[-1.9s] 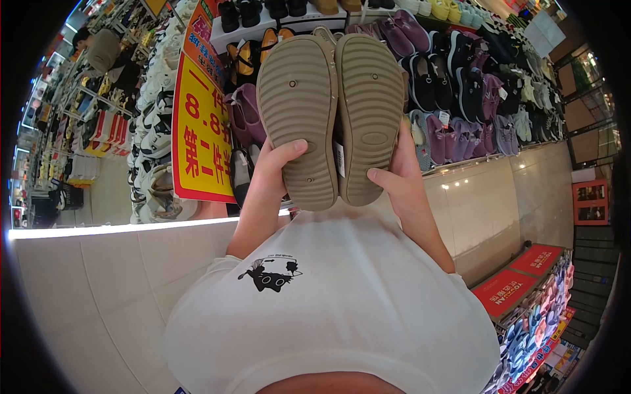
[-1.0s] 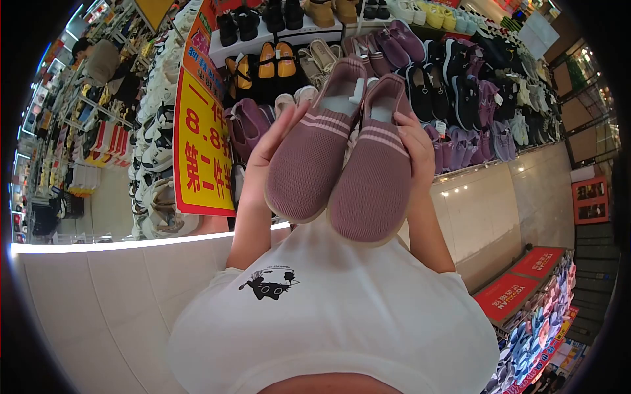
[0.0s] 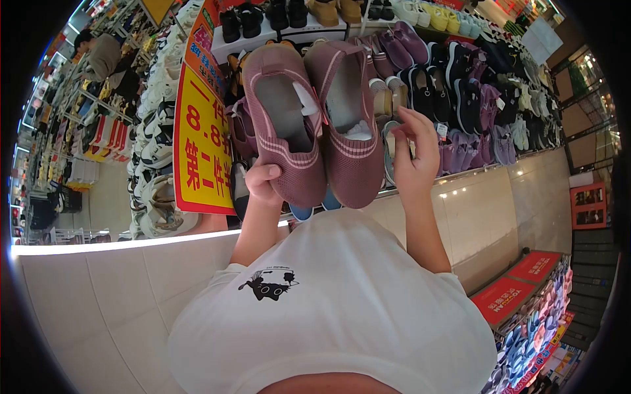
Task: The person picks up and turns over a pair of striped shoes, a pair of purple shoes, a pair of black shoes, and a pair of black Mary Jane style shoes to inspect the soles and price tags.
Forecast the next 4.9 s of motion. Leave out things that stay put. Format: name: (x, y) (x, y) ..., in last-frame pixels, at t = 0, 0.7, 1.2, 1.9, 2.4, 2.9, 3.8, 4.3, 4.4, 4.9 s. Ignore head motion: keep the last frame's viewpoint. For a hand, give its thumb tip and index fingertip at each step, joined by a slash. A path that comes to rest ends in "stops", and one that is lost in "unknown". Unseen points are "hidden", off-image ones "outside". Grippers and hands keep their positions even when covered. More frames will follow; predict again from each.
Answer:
pair of purple striped slip-on shoes: (314, 120) (321, 118) (365, 128) (374, 136) (380, 87) (381, 28) (373, 50) stops
left hand: (272, 172)/(285, 122) (291, 165)/(300, 128) (337, 184)/(328, 130) (337, 175)/(328, 133) (305, 155)/(306, 133) (270, 163)/(268, 158) (290, 192)/(291, 190) (293, 181)/(297, 175) (298, 181)/(302, 175) (302, 150)/(307, 145)
right hand: (399, 134)/(401, 111) (371, 150)/(373, 121) (369, 146)/(370, 132) (384, 136)/(386, 134) (389, 81)/(396, 82) (388, 21)/(396, 23) (378, 47)/(383, 47) (352, 117)/(351, 108) (351, 136)/(348, 130) (365, 173)/(363, 170)

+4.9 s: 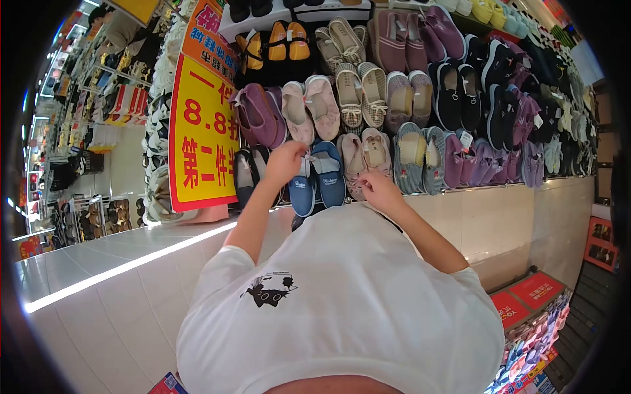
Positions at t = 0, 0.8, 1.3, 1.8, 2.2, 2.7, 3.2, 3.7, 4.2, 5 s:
pair of black Mary Jane shoes with yellow insoles: (288, 48) (290, 44) (278, 30) (242, 103) (249, 153) (256, 159) (251, 171) (250, 184) (265, 191) (261, 200)
left hand: (298, 154)/(305, 148) (293, 52)/(283, 50) (277, 33)/(273, 35) (220, 116)/(233, 100) (232, 158)/(243, 140) (262, 167)/(249, 146) (264, 192)/(256, 167) (274, 201)/(261, 178) (287, 208)/(277, 183) (292, 213)/(279, 187)
right hand: (363, 186)/(363, 181) (386, 192)/(387, 186) (387, 191)/(389, 186) (364, 174)/(364, 168) (340, 178)/(334, 168) (327, 190)/(321, 181) (294, 189)/(287, 183) (291, 209)/(284, 197) (299, 218)/(293, 210) (314, 229)/(308, 220)

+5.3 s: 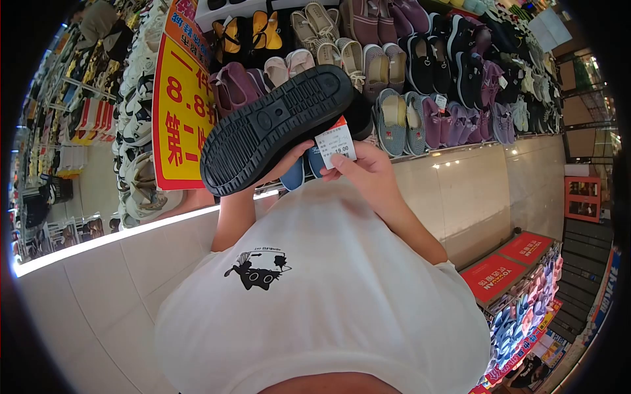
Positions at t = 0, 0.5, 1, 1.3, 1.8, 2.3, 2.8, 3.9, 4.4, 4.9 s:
pair of black Mary Jane shoes with yellow insoles: (283, 128) (283, 123) (279, 124) (282, 127) (287, 136) (288, 136) (288, 134) (293, 139) stops
left hand: (309, 143)/(301, 115) (306, 138)/(292, 111) (303, 141)/(289, 112) (309, 143)/(298, 115) (310, 153)/(306, 128) (313, 149)/(309, 122) (313, 144)/(312, 112) (318, 152)/(324, 122) stops
right hand: (335, 158)/(326, 154) (335, 165)/(326, 156) (336, 165)/(346, 135) (346, 168)/(358, 133) (348, 177)/(360, 141) (350, 175)/(360, 138) (375, 167)/(392, 136) (370, 176)/(363, 166) (379, 177)/(370, 168) (398, 189)/(375, 181)

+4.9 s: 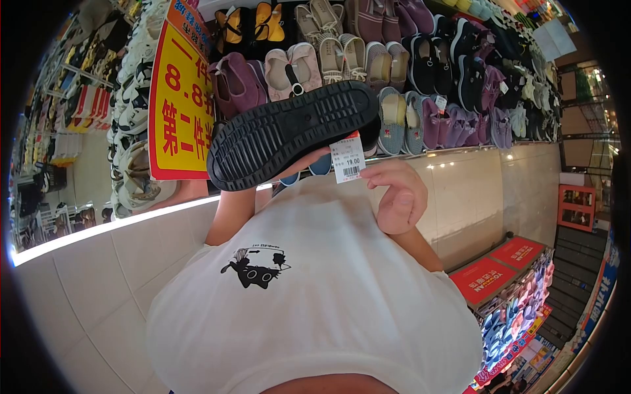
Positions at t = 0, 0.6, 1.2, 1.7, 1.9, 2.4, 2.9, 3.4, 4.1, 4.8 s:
pair of black Mary Jane shoes with yellow insoles: (294, 134) (293, 128) (279, 121) (286, 124) (296, 137) (355, 106) (325, 102) (285, 92) (278, 94) (283, 92)
left hand: (321, 149)/(327, 118) (317, 141)/(321, 108) (301, 136)/(297, 106) (303, 138)/(293, 110) (298, 131)/(294, 101) (248, 86)/(251, 69) (263, 93)/(306, 83) (224, 94)/(258, 58) (217, 96)/(250, 75) (230, 107)/(265, 84)
right hand: (400, 188)/(377, 178) (379, 174)/(368, 174) (350, 158)/(368, 111) (338, 163)/(354, 113) (345, 158)/(358, 116) (379, 124)/(403, 109) (340, 146)/(377, 134) (328, 164)/(347, 131) (364, 149)/(364, 120) (366, 149)/(359, 120)

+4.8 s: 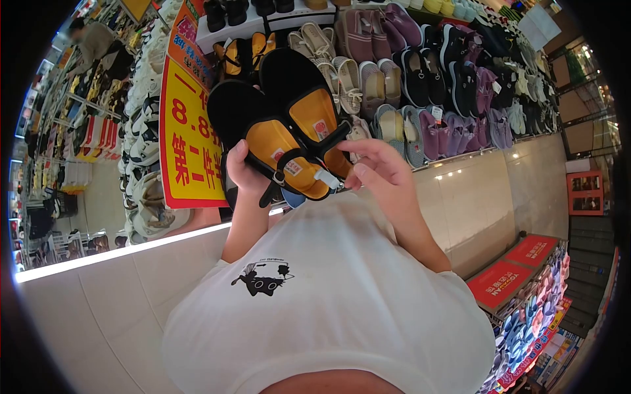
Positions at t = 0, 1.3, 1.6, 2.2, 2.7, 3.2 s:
pair of black Mary Jane shoes with yellow insoles: (281, 124) (288, 136) stops
left hand: (235, 142)/(264, 119) (238, 131)/(259, 106) (242, 132)/(262, 97) (246, 133)/(262, 96) (244, 130)/(268, 103) (244, 125)/(271, 113)
right hand: (359, 169)/(351, 143) (361, 167)/(364, 144) (362, 168)/(366, 150) (360, 174)/(363, 150) (361, 171)/(365, 153) (358, 173)/(360, 145)

